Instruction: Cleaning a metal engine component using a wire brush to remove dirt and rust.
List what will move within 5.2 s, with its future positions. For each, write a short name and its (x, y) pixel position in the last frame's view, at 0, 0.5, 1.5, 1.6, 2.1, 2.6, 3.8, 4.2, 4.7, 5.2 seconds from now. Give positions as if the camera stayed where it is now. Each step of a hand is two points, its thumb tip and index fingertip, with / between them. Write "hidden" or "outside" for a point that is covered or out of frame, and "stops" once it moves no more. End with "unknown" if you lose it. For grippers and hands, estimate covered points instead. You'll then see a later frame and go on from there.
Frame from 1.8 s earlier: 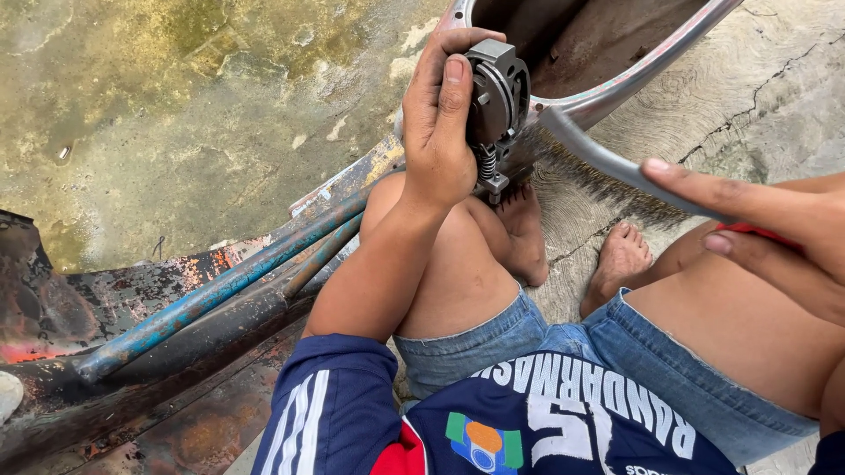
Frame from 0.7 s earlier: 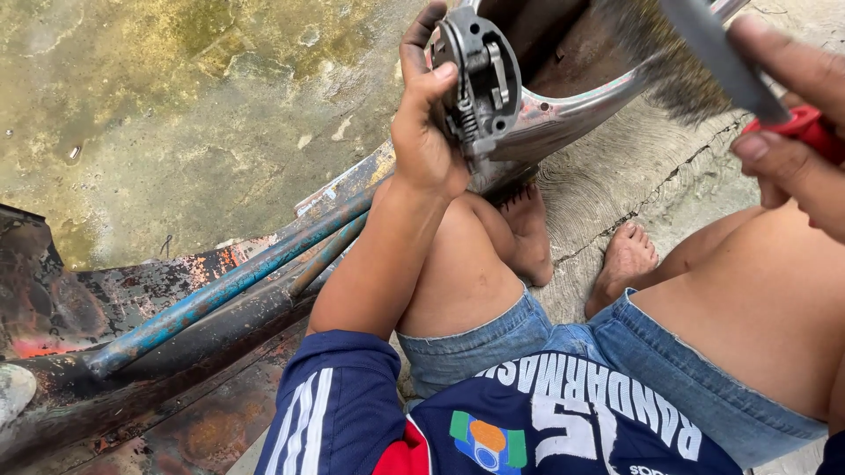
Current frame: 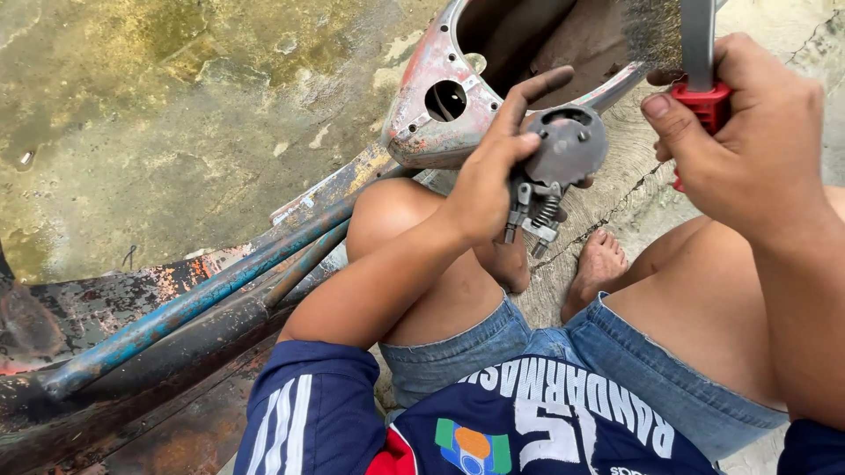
grey metal gear selector with spring: (554, 169) (425, 82) (442, 83) (466, 98) (529, 159) (490, 189) (505, 172) (543, 158) stops
wire brush with red handle: (693, 66) (577, 87) (482, 102) (454, 73) stops
left hand: (534, 141)/(565, 78) (392, 87)/(390, 29) (390, 73)/(427, 38) (416, 78)/(451, 46) (461, 73)/(543, 102) (411, 234)/(469, 147) (448, 154)/(509, 132) (501, 190)/(533, 76) (503, 177)/(543, 86) (524, 210)/(533, 90)
right hand: (650, 94)/(673, 82) (568, 100)/(574, 98) (509, 99)/(500, 75) (543, 75)/(531, 55) (526, 210)/(553, 101) (491, 273)/(530, 137) (512, 235)/(536, 138) (582, 217)/(585, 125) (569, 228)/(577, 130) (582, 217)/(574, 129)

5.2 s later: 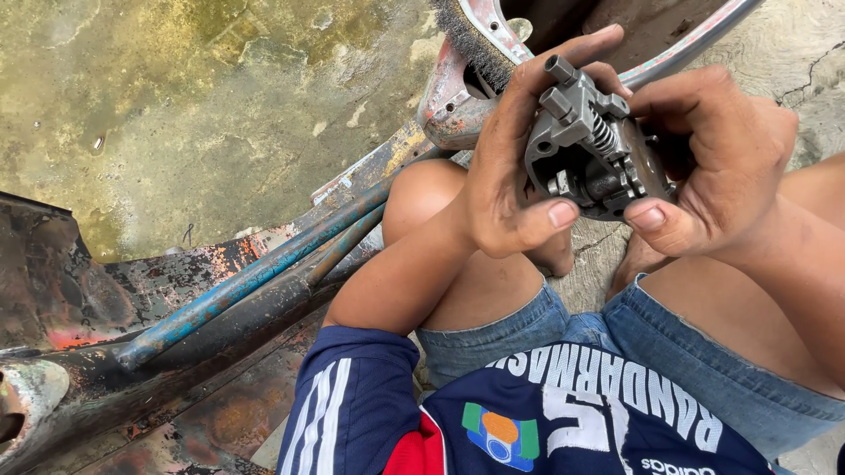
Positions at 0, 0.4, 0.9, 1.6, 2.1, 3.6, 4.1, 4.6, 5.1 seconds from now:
grey metal gear selector with spring: (594, 148) (606, 157) (606, 153) (601, 151) (596, 141) (571, 153) (550, 129) (569, 163) (560, 165)
left hand: (571, 202)/(587, 62) (596, 213)/(596, 72) (599, 212)/(586, 69) (595, 187)/(603, 64) (586, 159)/(590, 51) (510, 102)/(597, 116) (476, 115)/(552, 80) (508, 156)/(582, 131) (497, 189)/(560, 131)
right hand: (639, 208)/(634, 104) (659, 211)/(642, 112) (649, 209)/(642, 116) (631, 193)/(640, 108) (633, 234)/(628, 94) (562, 263)/(616, 143) (562, 218)/(621, 102) (579, 254)/(648, 152) (566, 217)/(662, 169)

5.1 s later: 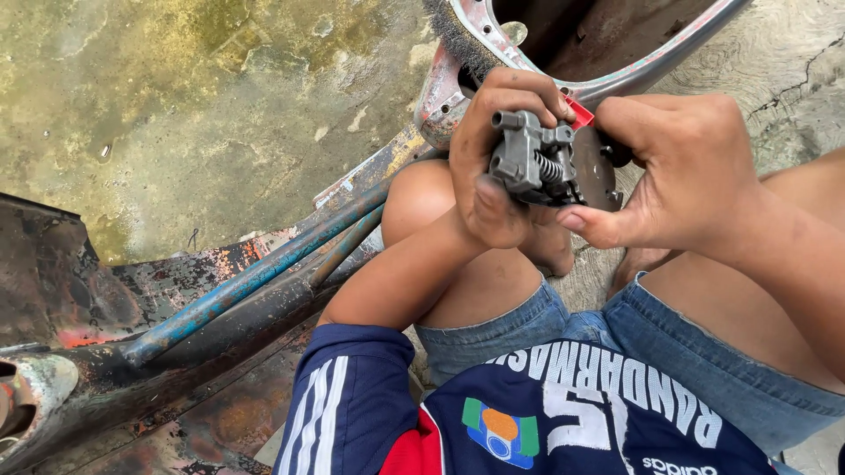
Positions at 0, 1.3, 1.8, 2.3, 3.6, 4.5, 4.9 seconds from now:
grey metal gear selector with spring: (549, 161) (568, 159) (565, 151) (567, 151) (567, 153) (554, 142) (553, 158)
left hand: (484, 183)/(546, 127) (511, 114)/(580, 120) (507, 110)/(571, 110) (520, 108)/(574, 112) (537, 91)/(582, 107) (513, 136)/(553, 101) (514, 180)/(547, 122)
right hand: (558, 213)/(650, 165) (577, 260)/(652, 156) (567, 228)/(640, 146) (570, 226)/(644, 156) (567, 248)/(627, 150) (569, 191)/(645, 158) (561, 193)/(639, 157)

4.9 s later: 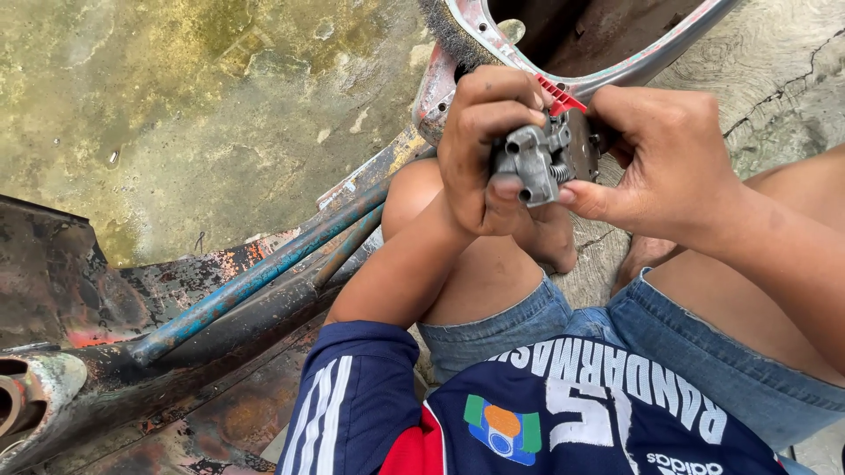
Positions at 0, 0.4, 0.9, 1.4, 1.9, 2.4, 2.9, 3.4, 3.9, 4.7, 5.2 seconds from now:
grey metal gear selector with spring: (544, 156) (548, 161) (564, 142) (565, 140) (543, 145) (549, 143) (551, 137) (551, 131) (563, 132) (565, 142) (556, 140)
left hand: (502, 179)/(535, 121) (503, 175)/(542, 121) (515, 95)/(566, 98) (529, 80)/(575, 95) (501, 141)/(537, 109) (503, 154)/(556, 110) (500, 128)/(553, 109) (504, 119)/(548, 101) (527, 79)/(572, 82) (520, 123)/(571, 111) (515, 96)/(561, 105)
right hand: (554, 191)/(632, 153) (564, 221)/(624, 148) (570, 235)/(640, 150) (574, 239)/(641, 152) (563, 194)/(630, 158) (565, 213)/(623, 155) (560, 205)/(624, 158) (557, 203)/(609, 149) (564, 217)/(610, 147) (567, 229)/(614, 141) (572, 244)/(595, 115)

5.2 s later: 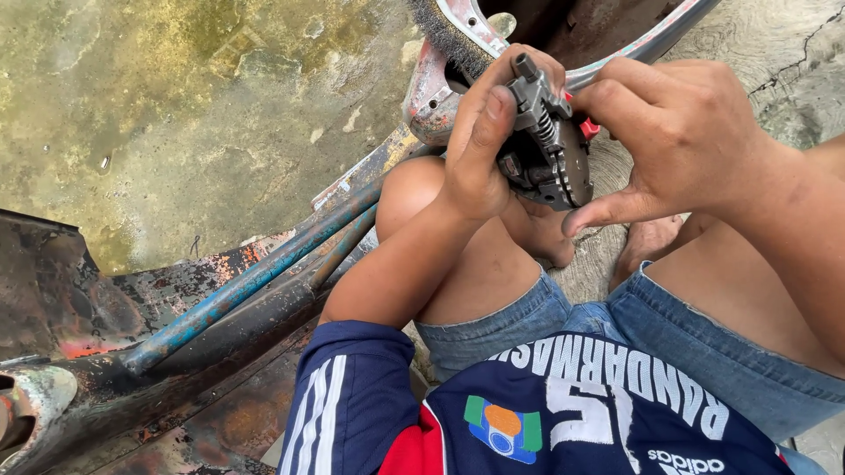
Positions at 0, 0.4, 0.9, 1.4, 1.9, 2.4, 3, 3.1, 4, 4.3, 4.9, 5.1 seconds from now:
grey metal gear selector with spring: (547, 136) (537, 134) (536, 152) (533, 157) (540, 145) (539, 142) (549, 134) (552, 134) (561, 146) (545, 132) (549, 139) (540, 135)
left hand: (501, 93)/(551, 101) (485, 129)/(532, 107) (511, 185)/(535, 122) (503, 202)/(537, 128) (484, 140)/(537, 114) (492, 137)/(541, 110) (499, 77)/(556, 95) (501, 72)/(560, 96) (508, 119)/(560, 112) (505, 109)/(548, 102) (507, 117)/(547, 106) (498, 117)/(542, 105)
right hand: (566, 240)/(587, 108) (553, 208)/(595, 134) (568, 229)/(573, 120) (548, 207)/(594, 141) (551, 223)/(591, 133) (559, 219)/(583, 123) (569, 228)/(592, 126) (571, 229)/(594, 125) (573, 245)/(617, 149) (561, 216)/(588, 118) (557, 220)/(606, 139) (552, 213)/(592, 135)

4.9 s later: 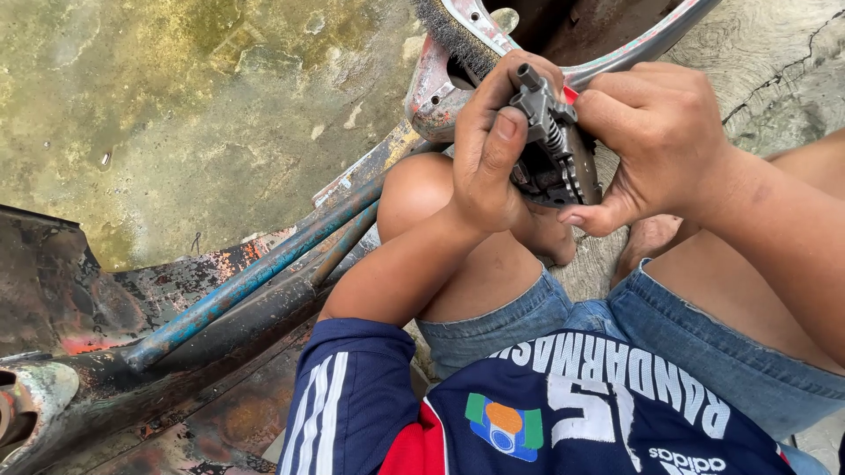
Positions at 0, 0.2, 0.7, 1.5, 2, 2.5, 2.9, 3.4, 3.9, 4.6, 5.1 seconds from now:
grey metal gear selector with spring: (552, 139) (543, 134) (541, 129) (539, 129) (543, 142) (544, 130) (557, 129) (548, 123) (540, 124) (528, 138) (536, 135)
left hand: (511, 116)/(551, 105) (502, 116)/(546, 103) (523, 130)/(548, 103) (534, 146)/(548, 102) (560, 188)/(548, 102) (524, 127)/(550, 97) (524, 93)/(560, 92) (509, 70)/(558, 80) (510, 119)/(546, 90) (538, 176)/(539, 97) (542, 169)/(548, 95)
right hand: (560, 220)/(610, 138) (555, 213)/(595, 134) (552, 199)/(593, 130) (548, 189)/(600, 137) (545, 185)/(606, 140) (555, 198)/(597, 134) (557, 211)/(604, 134) (549, 210)/(595, 124) (545, 193)/(590, 129) (538, 167)/(596, 134) (558, 196)/(578, 113)

